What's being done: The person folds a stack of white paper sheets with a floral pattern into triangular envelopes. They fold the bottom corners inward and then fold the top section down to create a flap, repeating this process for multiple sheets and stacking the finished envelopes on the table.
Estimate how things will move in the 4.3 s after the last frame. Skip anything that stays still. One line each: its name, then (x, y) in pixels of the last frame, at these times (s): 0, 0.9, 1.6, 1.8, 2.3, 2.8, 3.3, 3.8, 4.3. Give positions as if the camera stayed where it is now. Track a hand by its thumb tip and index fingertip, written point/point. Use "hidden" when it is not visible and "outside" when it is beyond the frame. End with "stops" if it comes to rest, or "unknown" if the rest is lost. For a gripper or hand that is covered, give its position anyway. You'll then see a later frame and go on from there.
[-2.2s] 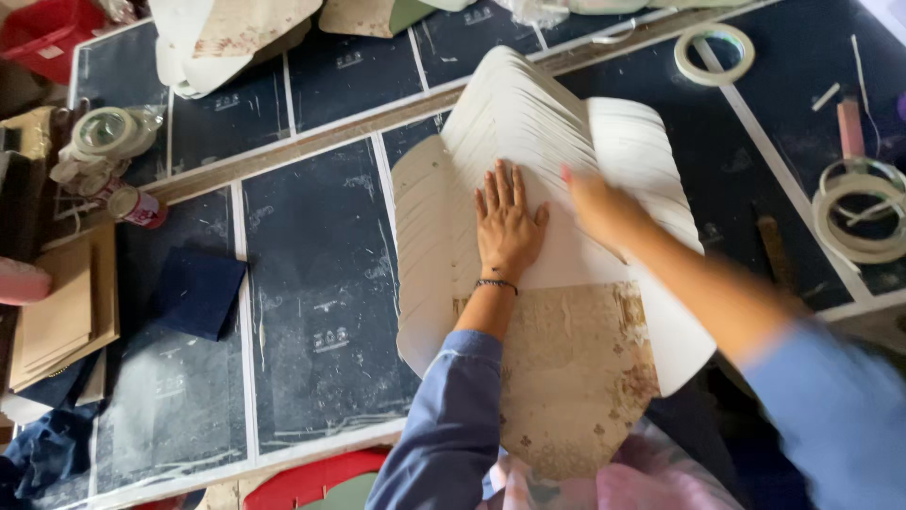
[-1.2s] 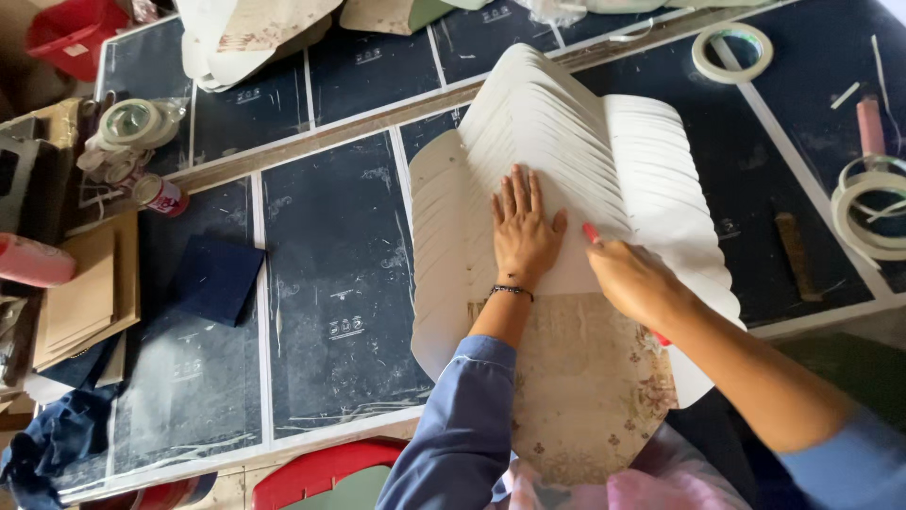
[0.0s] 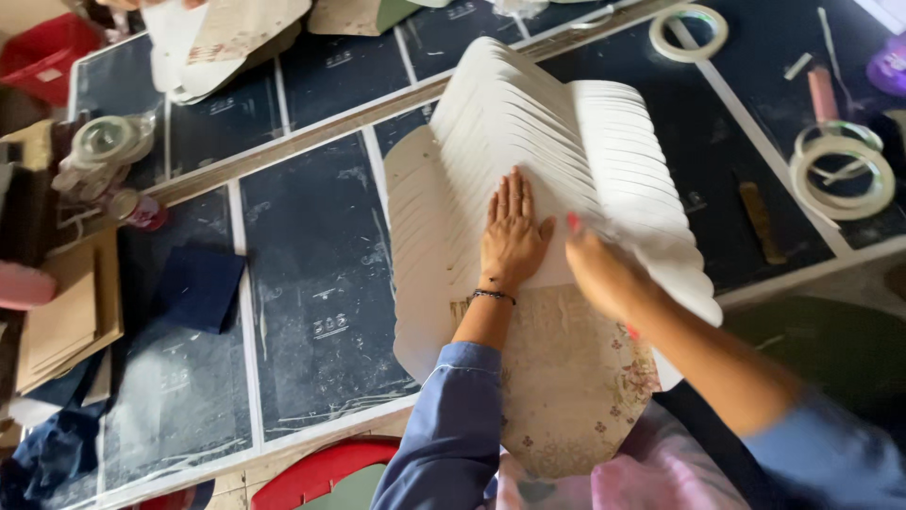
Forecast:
red stick tool: (603, 278) (721, 156) stops
left hand: (554, 222)/(525, 181) (543, 219)/(510, 184) stops
right hand: (579, 255)/(576, 239) (580, 162)/(570, 165) (569, 165)/(572, 164) (564, 160)/(567, 163) (564, 164)/(563, 163) (561, 153)/(568, 150) (559, 155)/(557, 153) (556, 142)/(564, 143) (557, 145)/(557, 144)

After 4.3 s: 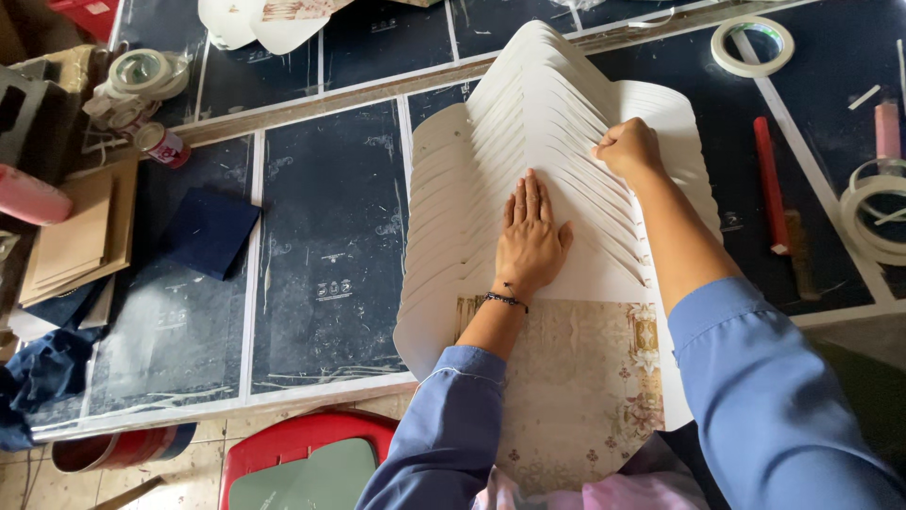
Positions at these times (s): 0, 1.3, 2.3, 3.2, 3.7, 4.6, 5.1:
left hand: (571, 227)/(541, 185) (569, 233)/(540, 190) (570, 234)/(557, 187) (567, 236)/(555, 189) (569, 236)/(557, 190) (569, 192)/(557, 145) (573, 194)/(560, 151)
right hand: (597, 151)/(597, 150) (591, 134)/(592, 132) (584, 111)/(595, 115) (575, 113)/(607, 88) (567, 88)/(591, 65) (574, 22)/(588, 29) (580, 87)/(584, 87)

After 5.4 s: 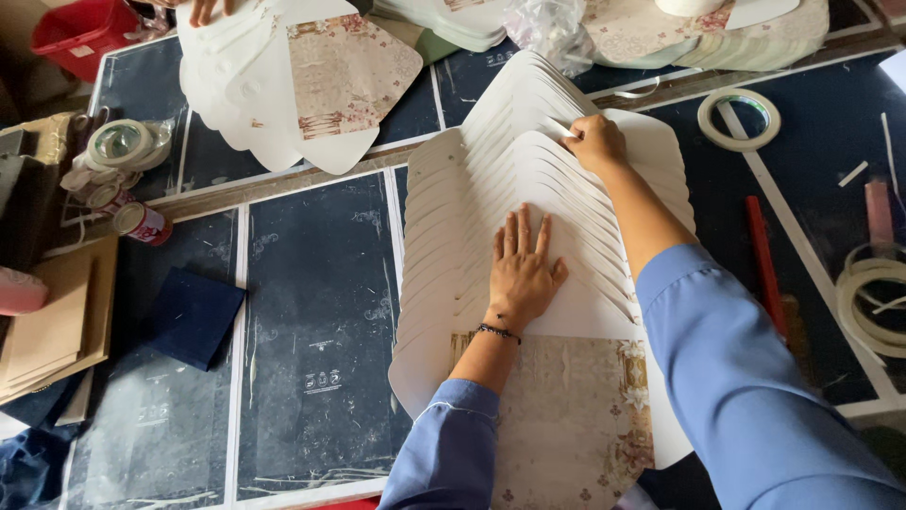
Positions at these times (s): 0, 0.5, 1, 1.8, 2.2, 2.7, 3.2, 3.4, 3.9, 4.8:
right hand: (565, 139)/(569, 139) (572, 128)/(583, 126) (576, 126)/(581, 130) (583, 130)/(594, 127) (583, 125)/(581, 125) (583, 135)/(581, 126) (583, 133)/(591, 121) (580, 132)/(594, 117) (579, 121)/(579, 118) (572, 125)/(588, 112)

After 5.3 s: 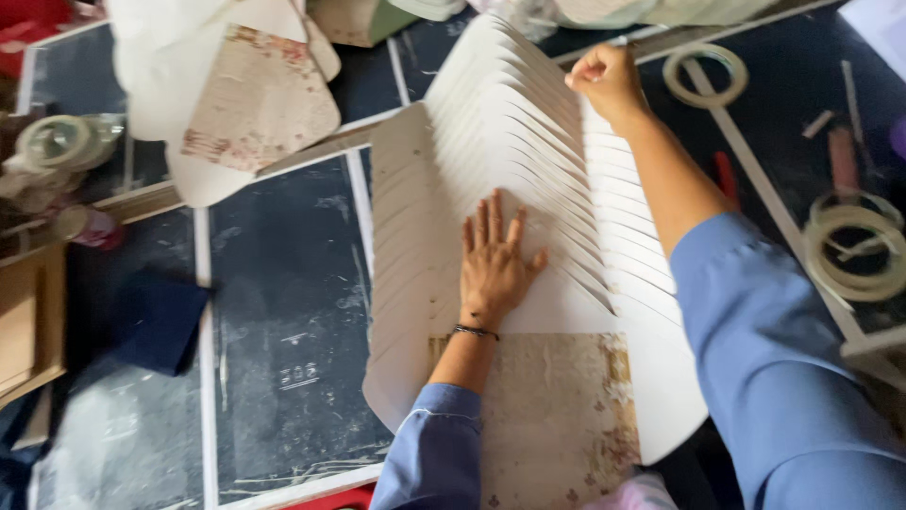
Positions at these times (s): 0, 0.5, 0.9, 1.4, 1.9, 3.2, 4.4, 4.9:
flat rusty brown blade: (775, 297) (775, 297) (768, 289) (669, 239) (578, 193) (557, 91) (459, 164) hidden
bunch of white tape backing strips: hidden hidden hidden hidden hidden (535, 101) (459, 170) (449, 132)
left hand: (545, 252)/(522, 209) (545, 250)/(525, 206) (538, 251)/(522, 209) (542, 252)/(548, 211) (544, 254)/(547, 212) (546, 255)/(549, 211) (548, 259)/(541, 246) (547, 254)/(544, 225)
right hand: (565, 77)/(576, 73) (818, 202)/(818, 210) (756, 285)/(776, 263) (706, 205)/(701, 175) (574, 198)/(574, 180) (558, 103)/(560, 99) (470, 178)/(462, 163) (462, 134)/(458, 120)

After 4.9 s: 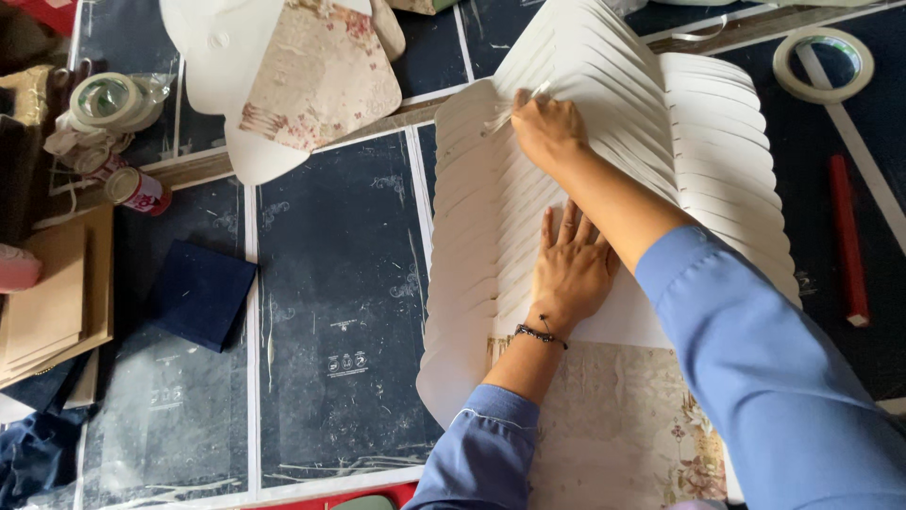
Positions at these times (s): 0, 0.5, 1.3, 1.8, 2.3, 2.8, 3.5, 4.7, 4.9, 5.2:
bunch of white tape backing strips: (515, 109) (536, 41) (545, 219) (524, 182) (555, 250) (547, 256) (727, 324) (884, 160) (707, 199) (685, 188)
left hand: (619, 248)/(615, 217) (614, 249)/(618, 210) (632, 329)/(611, 290) (631, 332)/(612, 287) (655, 349)/(633, 312) (641, 332)/(617, 314) (662, 360)/(621, 293) (660, 355)/(624, 294) stops
right hand: (529, 112)/(526, 97) (558, 58)/(548, 74) (554, 234)/(537, 217) (530, 205)/(512, 189) (579, 261)/(562, 246) (544, 284)/(508, 258) (691, 338)/(674, 331) (802, 140)/(787, 147) (700, 218)/(684, 234) (664, 217)/(646, 202)

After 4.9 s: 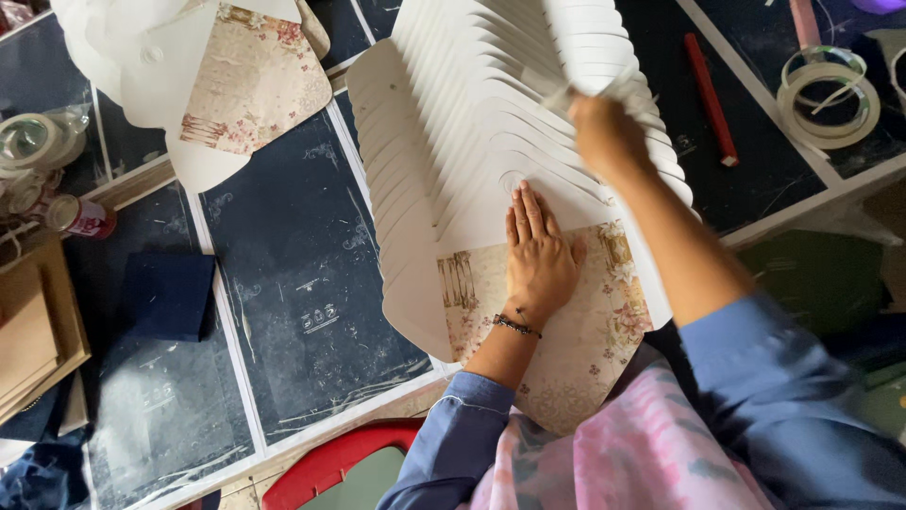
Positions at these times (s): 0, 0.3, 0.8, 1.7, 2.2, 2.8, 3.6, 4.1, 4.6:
flat rusty brown blade: hidden hidden hidden hidden hidden (731, 288) (648, 183) (568, 83) hidden
bunch of white tape backing strips: (587, 93) (574, 93) (679, 150) (849, 242) hidden hidden hidden hidden hidden
left hand: (582, 234)/(536, 191) (580, 239)/(538, 191) (582, 234)/(538, 190) (577, 241)/(528, 193) (571, 248)/(525, 200) (573, 251)/(525, 204) (589, 247)/(541, 199) (593, 248)/(546, 201) (597, 259)/(545, 209)
right hand: (586, 111)/(579, 130) (562, 123)/(547, 116) (647, 30)/(648, 30) (854, 239)/(843, 247) (725, 242)/(717, 241) (726, 257)/(726, 240) (761, 159)/(745, 157) (595, 102)/(582, 96) (899, 154)/(889, 151)

